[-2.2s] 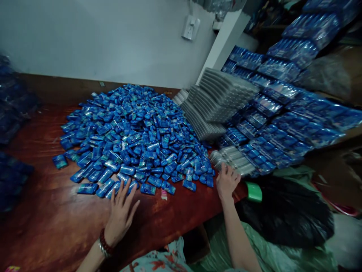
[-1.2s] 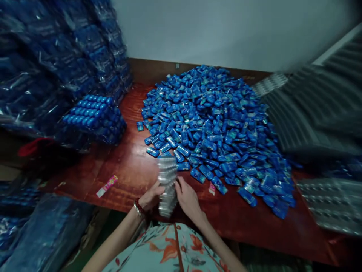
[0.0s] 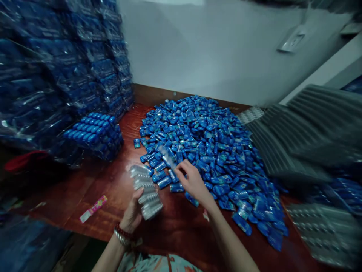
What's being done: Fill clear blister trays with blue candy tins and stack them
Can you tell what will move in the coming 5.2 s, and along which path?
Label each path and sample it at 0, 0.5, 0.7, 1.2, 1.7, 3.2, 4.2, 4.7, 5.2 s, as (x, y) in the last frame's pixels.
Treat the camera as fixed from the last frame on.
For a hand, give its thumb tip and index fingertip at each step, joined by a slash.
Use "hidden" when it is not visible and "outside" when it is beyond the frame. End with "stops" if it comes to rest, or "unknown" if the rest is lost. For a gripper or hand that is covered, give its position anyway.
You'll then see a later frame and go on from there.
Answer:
stack of clear blister trays: (146, 192) (135, 189) (135, 194) (124, 197) (115, 193) (101, 206) (120, 195) (119, 195) (122, 191)
clear blister tray: (169, 159) (142, 155) (142, 155) (142, 155) (142, 155) hidden hidden hidden hidden
clear blister tray: hidden hidden hidden hidden (128, 144) (121, 134) (121, 134) (121, 134) hidden
clear blister tray: hidden hidden hidden hidden hidden (118, 167) (138, 163) stops
clear blister tray: hidden hidden hidden hidden hidden hidden hidden (142, 141) (126, 132)
left hand: (145, 187)/(153, 185) (141, 187)/(141, 179) (139, 192)/(142, 188) (129, 193)/(132, 189) (113, 188)/(120, 186) (102, 203)/(107, 198) (127, 193)/(125, 184) (120, 191)/(126, 187) (126, 190)/(131, 186)
right hand: (176, 168)/(175, 173) (138, 196)/(140, 196) (138, 197)/(143, 200) (128, 200)/(132, 202) (141, 140)/(143, 142) (131, 158)/(129, 161) (127, 203)/(130, 203) (155, 149)/(154, 152) (128, 202)/(127, 196)

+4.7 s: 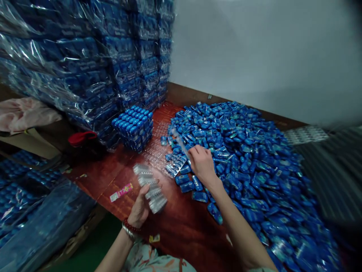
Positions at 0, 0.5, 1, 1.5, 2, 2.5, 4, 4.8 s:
stack of clear blister trays: (150, 188) (154, 186) (151, 191) (147, 192) (151, 190) (149, 192) (145, 185) (134, 195)
clear blister tray: (180, 142) (166, 129) (166, 129) (166, 129) (166, 129) (166, 129) hidden hidden
clear blister tray: hidden hidden hidden (180, 140) (170, 142) (170, 142) (170, 142) hidden
clear blister tray: hidden hidden hidden hidden hidden (165, 182) (189, 145) (189, 145)
left hand: (151, 185)/(155, 182) (156, 185)/(158, 182) (153, 190)/(156, 185) (146, 188)/(152, 186) (154, 187)/(153, 178) (152, 190)/(151, 181) (150, 182)/(141, 169) (134, 191)/(138, 185)
right hand: (189, 153)/(187, 155) (159, 198)/(158, 192) (160, 193)/(160, 197) (183, 152)/(182, 152) (157, 201)/(157, 195) (179, 180)/(176, 183) (152, 197)/(155, 199) (164, 145)/(163, 145)

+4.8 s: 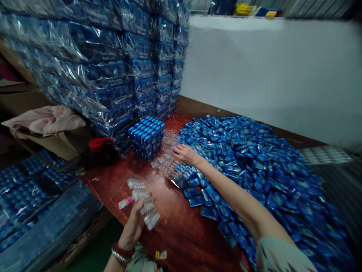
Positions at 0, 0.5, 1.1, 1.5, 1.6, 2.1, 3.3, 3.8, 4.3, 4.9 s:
stack of clear blister trays: (144, 203) (153, 196) (163, 198) (157, 199) (157, 198) (160, 199) (162, 195) (138, 177) stops
clear blister tray: hidden hidden hidden (169, 180) (175, 169) (179, 156) stops
clear blister tray: hidden hidden hidden hidden hidden hidden (198, 186) (195, 231) (211, 248) (215, 250)
left hand: (145, 199)/(147, 194) (156, 194)/(151, 184) (166, 196)/(158, 183) (160, 196)/(162, 188) (158, 195)/(163, 189) (159, 195)/(165, 194) (157, 194)/(159, 192) (140, 179)/(124, 167) (203, 205)/(202, 194) (195, 203)/(189, 199)
right hand: (175, 155)/(173, 155) (161, 198)/(161, 196) (169, 205)/(171, 208) (185, 182)/(183, 185) (192, 172)/(188, 173) (194, 167)/(190, 165) (209, 196)/(207, 201) (193, 257)/(192, 259) (221, 245)/(214, 239) (221, 219)/(220, 212)

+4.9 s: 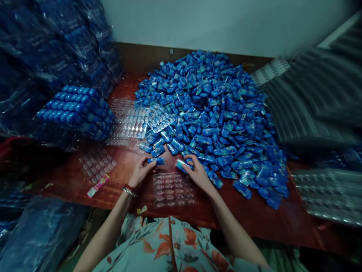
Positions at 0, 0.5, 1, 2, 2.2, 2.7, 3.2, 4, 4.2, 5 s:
blue candy tin: (157, 161) (161, 170) (171, 178) (171, 174) hidden hidden hidden (171, 168) stops
blue candy tin: (183, 165) (190, 183) (185, 184) (181, 177) (179, 177) (176, 170) (177, 170) (179, 172) stops
blue candy tin: hidden hidden hidden hidden hidden hidden hidden (153, 167) (160, 175) (168, 176)
blue candy tin: hidden hidden hidden hidden hidden hidden hidden (198, 182) (179, 181) (178, 178)
left hand: (157, 162)/(154, 160) (160, 174)/(161, 171) (165, 191)/(172, 183) (164, 186)/(173, 180) (166, 183)/(173, 182) (166, 172)/(173, 166) (169, 169)/(174, 165) (150, 171)/(152, 162) (156, 180)/(160, 173) (163, 184)/(170, 180)
right hand: (183, 164)/(182, 159) (187, 190)/(185, 176) (190, 192)/(183, 178) (187, 181)/(180, 175) (186, 181)/(178, 175) (181, 174)/(176, 168) (180, 173)/(179, 164) (198, 184)/(200, 177) (186, 189)/(184, 184) (183, 183)/(178, 178)

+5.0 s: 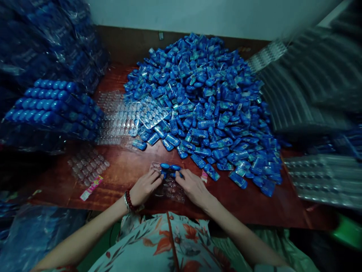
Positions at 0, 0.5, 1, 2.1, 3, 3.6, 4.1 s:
blue candy tin: hidden hidden hidden (143, 175) (168, 183) (171, 172) (171, 172)
blue candy tin: hidden hidden hidden (182, 185) (177, 182) (181, 173) (181, 173)
blue candy tin: hidden hidden hidden (212, 175) (212, 175) (210, 171) (199, 179)
left hand: (159, 182)/(166, 177) (156, 182)/(164, 179) (165, 182)/(171, 177) (140, 179)/(138, 167) (165, 192)/(171, 187) (149, 156)/(151, 148) (176, 153)/(182, 152)
right hand: (180, 179)/(174, 175) (178, 180)/(172, 176) (176, 180)/(171, 173) (190, 191)/(184, 182) (179, 187)/(174, 182) (206, 174)/(210, 168) (198, 180)/(203, 171)

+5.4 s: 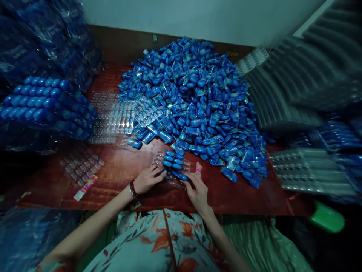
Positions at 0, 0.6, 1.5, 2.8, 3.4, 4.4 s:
blue candy tin: (180, 175) (174, 172) stops
blue candy tin: hidden hidden (198, 148) (173, 180) (172, 175) (172, 175)
blue candy tin: hidden hidden hidden (161, 144) (161, 144) (158, 185)
blue candy tin: hidden hidden hidden (185, 146) (185, 145) (178, 184)
left hand: (159, 176)/(168, 173) (164, 180)/(170, 176) (175, 148)/(182, 150) (162, 185)/(166, 183) (158, 146)/(161, 141) (144, 193)/(155, 184)
right hand: (186, 180)/(183, 175) (174, 175)/(172, 174) (196, 150)/(196, 143) (175, 182)/(169, 180) (187, 149)/(190, 145) (179, 187)/(179, 183)

